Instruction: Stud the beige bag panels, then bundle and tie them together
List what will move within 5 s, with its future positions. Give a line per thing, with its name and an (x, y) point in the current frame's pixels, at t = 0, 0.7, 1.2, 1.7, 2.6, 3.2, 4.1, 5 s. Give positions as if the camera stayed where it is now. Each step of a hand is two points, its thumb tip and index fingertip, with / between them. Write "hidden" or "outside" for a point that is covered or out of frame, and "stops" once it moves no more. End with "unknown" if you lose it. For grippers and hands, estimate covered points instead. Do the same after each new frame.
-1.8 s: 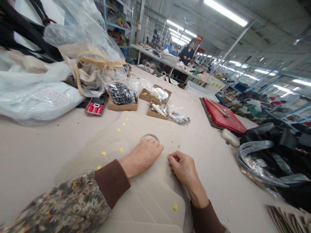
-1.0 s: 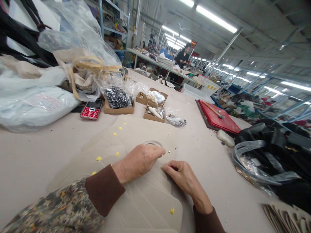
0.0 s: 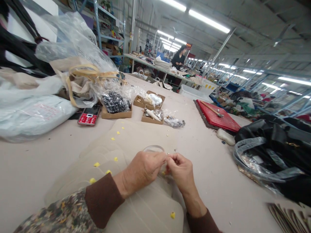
roll of yellow-backed tape: (154, 151) (145, 148) (147, 150) (152, 151) (150, 150) (144, 146) (144, 145) (135, 143)
beige bag panel: hidden hidden hidden hidden (146, 137) (146, 142) (145, 141) (145, 144)
left hand: (161, 160)/(160, 165) (153, 161)/(154, 164) (155, 166)/(155, 165) (159, 163)/(161, 160) (160, 157)/(158, 163) (151, 157)/(152, 160) (149, 156)/(153, 158) (141, 152)/(142, 156)
right hand: (168, 157)/(168, 161) (168, 152)/(167, 155) (168, 157)/(168, 157) (165, 164)/(167, 158) (164, 159)/(162, 162) (171, 152)/(171, 156) (169, 149)/(171, 148) (167, 159)/(167, 164)

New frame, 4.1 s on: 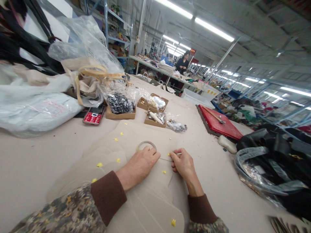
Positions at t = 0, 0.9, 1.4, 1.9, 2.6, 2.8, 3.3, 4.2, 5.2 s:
roll of yellow-backed tape: (147, 148) (138, 145) (149, 148) (153, 154) (157, 156) (156, 157) (156, 154) (145, 151) (148, 147)
beige bag panel: (148, 144) (148, 147) (157, 161) stops
left hand: (151, 159)/(155, 161) (144, 155)/(144, 159) (157, 159)/(157, 161) (160, 160)/(167, 151) (163, 166)/(170, 159) (165, 164)/(166, 165) (164, 162)/(163, 167) (152, 163)/(154, 166) (155, 156)/(158, 156)
right hand: (171, 153)/(172, 153) (168, 163)/(168, 168) (178, 163)/(174, 162) (167, 177)/(163, 180) (171, 166)/(167, 169) (173, 166)/(169, 168) (176, 157)/(176, 161) (174, 155)/(174, 155) (174, 159)/(171, 159)

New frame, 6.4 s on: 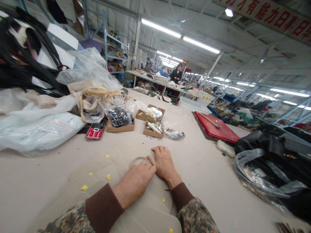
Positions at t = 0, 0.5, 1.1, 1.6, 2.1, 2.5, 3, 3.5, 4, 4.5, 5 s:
roll of yellow-backed tape: (140, 163) (141, 164) (141, 164) (141, 165) (140, 164) (144, 165) (160, 170) (160, 174) (160, 174) (153, 172) (153, 173)
beige bag panel: (145, 162) (150, 162) (150, 162) (151, 163) (157, 166) (161, 167) (161, 167) (160, 165) (160, 165) (160, 165) hidden
left hand: (145, 175)/(151, 176) (144, 180)/(151, 180) (148, 179)/(152, 179) (148, 179)/(152, 179) (146, 177)/(151, 179) (154, 175)/(153, 179) (166, 178)/(168, 181) (167, 188)/(174, 178) (169, 186)/(168, 193) (160, 186)/(162, 190) (161, 186)/(162, 190)
right hand: (148, 156)/(151, 151) (147, 143)/(146, 140) (144, 141)/(146, 141) (144, 143)/(146, 144) (163, 139)/(163, 140) (184, 178)/(180, 174) (182, 184)/(181, 183) (176, 189)/(172, 189) (175, 188)/(173, 192) (176, 189)/(178, 197) (174, 189)/(173, 193)

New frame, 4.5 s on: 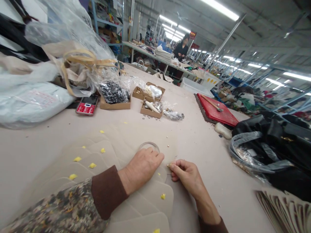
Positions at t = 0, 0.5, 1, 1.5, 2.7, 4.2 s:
roll of yellow-backed tape: (149, 149) (149, 149) (148, 149) (156, 146) (150, 147) (151, 142)
left hand: (155, 161)/(157, 164) (156, 161)/(157, 164) (158, 161)/(158, 163) (161, 159)/(166, 158) (155, 159)/(157, 163) (156, 152)/(159, 154)
right hand: (170, 164)/(172, 170) (168, 164)/(168, 167) (169, 165)/(166, 168) (173, 162)/(169, 161) (172, 158)/(171, 163) (170, 162)/(168, 163)

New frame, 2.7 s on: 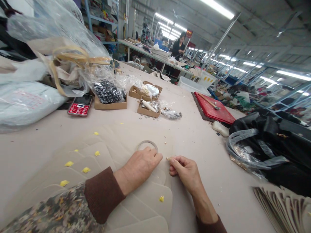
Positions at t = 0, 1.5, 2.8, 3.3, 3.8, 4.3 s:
left hand: (153, 160)/(155, 164) (154, 153)/(156, 154) (153, 156)/(155, 160) (152, 159)/(154, 163) (154, 158)/(156, 162) (155, 157)/(161, 156)
right hand: (170, 158)/(170, 163) (168, 162)/(166, 163) (169, 156)/(169, 161) (166, 161)/(165, 167) (167, 163)/(165, 165) (162, 166)/(163, 172)

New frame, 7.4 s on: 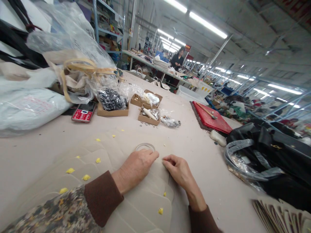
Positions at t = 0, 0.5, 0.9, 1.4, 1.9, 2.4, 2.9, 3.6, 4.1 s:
roll of yellow-backed tape: (144, 150) (150, 152) (150, 152) (145, 145) (145, 149) (145, 148) (146, 149) (152, 149) (150, 149)
left hand: (151, 158)/(154, 162) (157, 163)/(165, 153) (156, 160)/(157, 163) (153, 154)/(153, 157) (150, 159)/(154, 161) (149, 159)/(153, 162) (152, 158)/(154, 163) (157, 160)/(165, 155) (157, 159)/(157, 162)
right hand: (165, 162)/(162, 163) (165, 162)/(160, 161) (165, 163)/(161, 164) (171, 154)/(170, 156) (166, 163)/(166, 167) (170, 162)/(169, 166) (167, 162)/(165, 165) (166, 161)/(162, 156) (165, 162)/(162, 162)

